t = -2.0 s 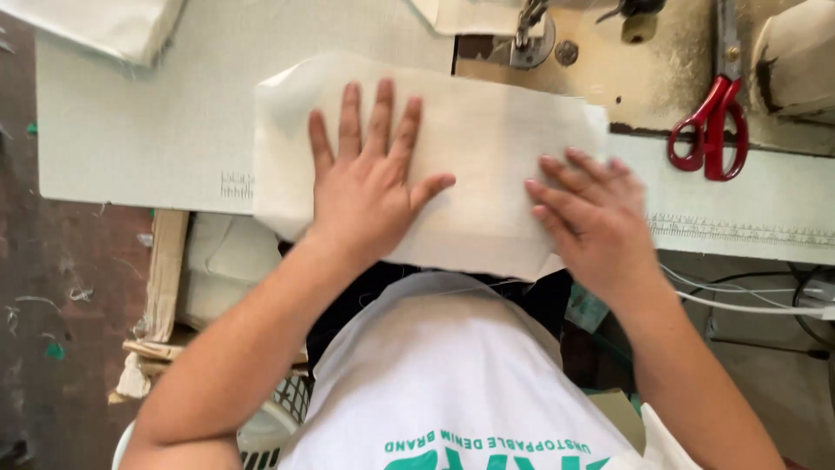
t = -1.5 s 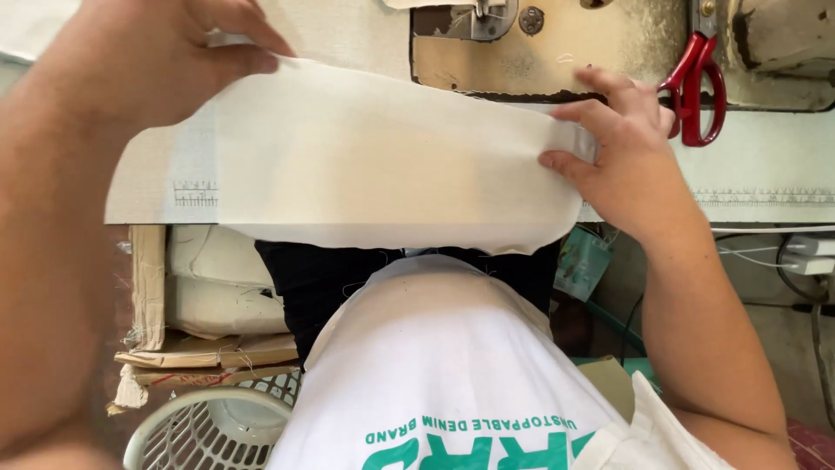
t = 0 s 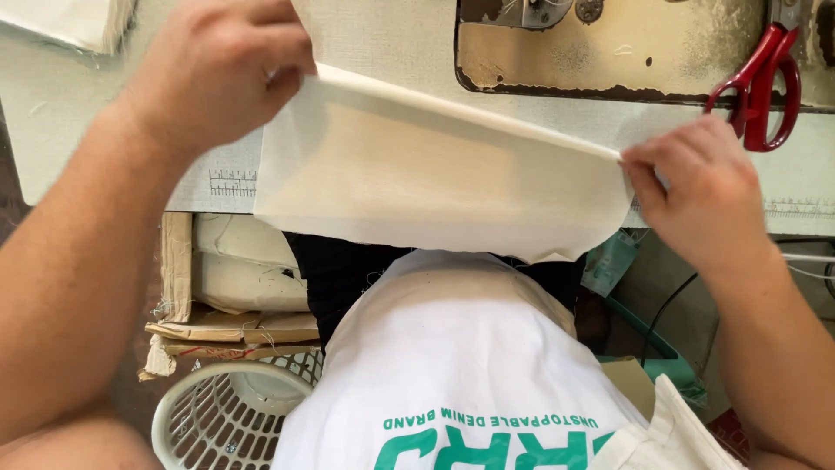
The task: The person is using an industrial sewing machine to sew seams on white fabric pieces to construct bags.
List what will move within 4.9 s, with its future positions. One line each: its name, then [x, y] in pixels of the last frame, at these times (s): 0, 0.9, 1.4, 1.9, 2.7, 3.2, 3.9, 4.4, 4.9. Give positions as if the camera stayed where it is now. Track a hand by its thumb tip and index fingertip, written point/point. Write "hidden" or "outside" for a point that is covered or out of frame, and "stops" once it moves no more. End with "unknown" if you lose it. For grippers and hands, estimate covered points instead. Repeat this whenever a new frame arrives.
white fabric piece: [437, 176] [443, 146] [459, 120] [458, 114] [456, 119] [453, 130] [464, 166] [465, 154] [466, 145]
left hand: [297, 58]/[310, 76] [519, 172]/[503, 73] [527, 150]/[535, 69] [530, 111]/[535, 24] [527, 105]/[533, 11] [498, 252]/[492, 252] [526, 174]/[520, 125] [540, 193]/[558, 119] [529, 211]/[533, 142]
right hand: [630, 155]/[633, 166] [495, 277]/[475, 264] [523, 133]/[542, 62] [531, 85]/[539, 16] outside [567, 243]/[565, 235] [530, 238]/[515, 230] [531, 261]/[507, 242] [530, 277]/[514, 264]

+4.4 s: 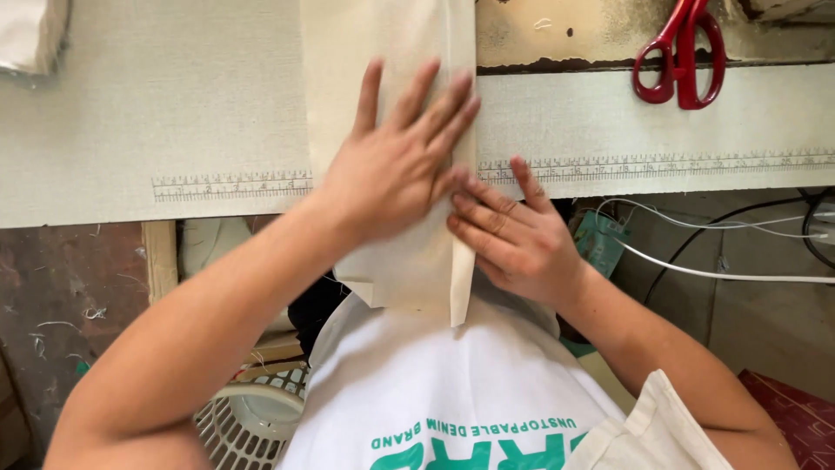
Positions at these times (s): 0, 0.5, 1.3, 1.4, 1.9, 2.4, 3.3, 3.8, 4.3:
white fabric piece: [394, 137] [398, 120] [391, 80] [388, 85] [390, 36] [380, 6] outside outside outside
left hand: [472, 168]/[482, 94] [468, 188]/[464, 121] [459, 134]/[457, 84] [461, 138]/[455, 89] [469, 171]/[465, 92] [461, 120]/[461, 28] [443, 174]/[437, 82] [444, 168]/[458, 89] [457, 166]/[470, 91]
right hand: [472, 237]/[448, 220] [472, 252]/[457, 242] [477, 207]/[463, 202] [469, 216]/[456, 211] [470, 212]/[451, 201] [491, 166]/[467, 135] [482, 186]/[455, 173] outside unknown

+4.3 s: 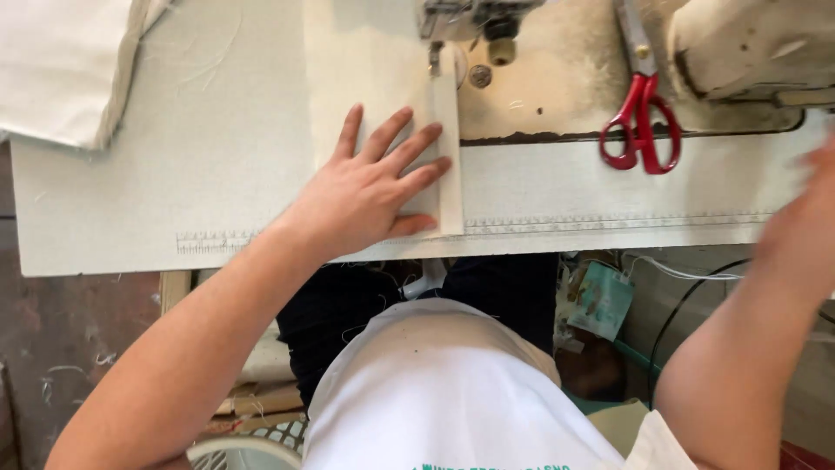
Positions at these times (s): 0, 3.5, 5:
white fabric piece: [381, 91] [277, 17] [277, 17]
white fabric piece: [68, 65] [33, 94] [372, 208]
left hand: [436, 225]/[447, 160] [12, 50]/outside [225, 140]/[237, 149]

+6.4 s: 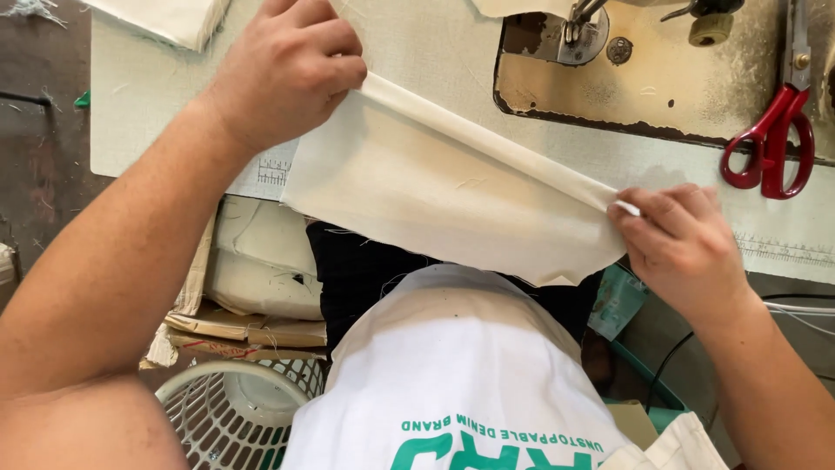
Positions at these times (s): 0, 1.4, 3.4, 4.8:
white fabric piece: [457, 189] [492, 161] [480, 173] [489, 188]
left hand: [346, 53]/[345, 81] [505, 94]/[520, 39] [504, 103]/[498, 109] [538, 212]/[545, 155]
right hand: [619, 205]/[621, 218] [545, 174]/[561, 134] [600, 279]/[585, 264] [552, 271]/[535, 256]

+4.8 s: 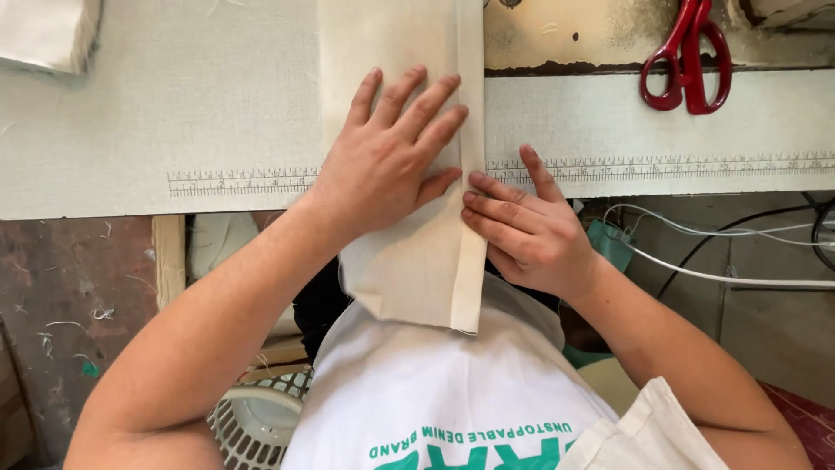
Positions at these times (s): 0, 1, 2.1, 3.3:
white fabric piece: [404, 157] [409, 106] [401, 42] outside
left hand: [462, 173]/[458, 113] [458, 121]/[457, 54] [471, 138]/[469, 55] [456, 118]/[439, 32]
right hand: [480, 229]/[462, 217] [466, 166]/[461, 165] [473, 195]/[463, 184] [489, 138]/[467, 120]

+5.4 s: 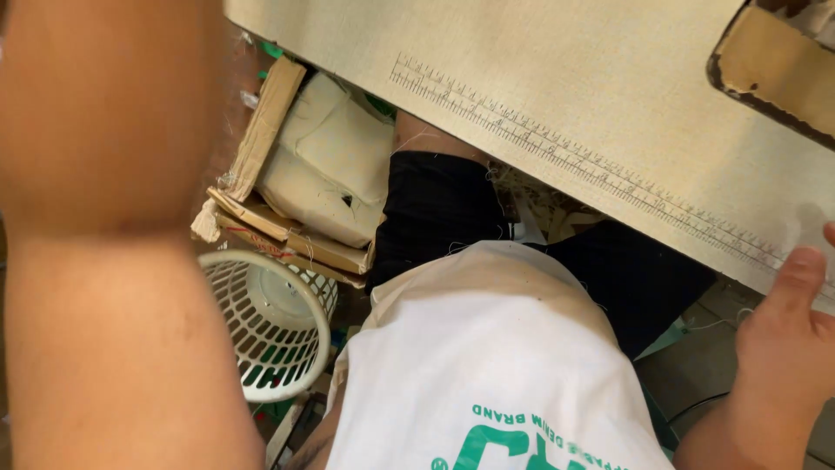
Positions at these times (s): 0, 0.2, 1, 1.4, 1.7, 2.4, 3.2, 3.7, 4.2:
white fabric piece: hidden [584, 127] [673, 160] [681, 159] [680, 166] [644, 149] [648, 157] [637, 144] [695, 141]
right hand: [813, 254]/[829, 228] [753, 238]/[780, 193] [812, 218]/outside outside outside outside/[828, 221] [834, 238]/[831, 247] [740, 285]/[745, 279] [608, 301]/[595, 282]

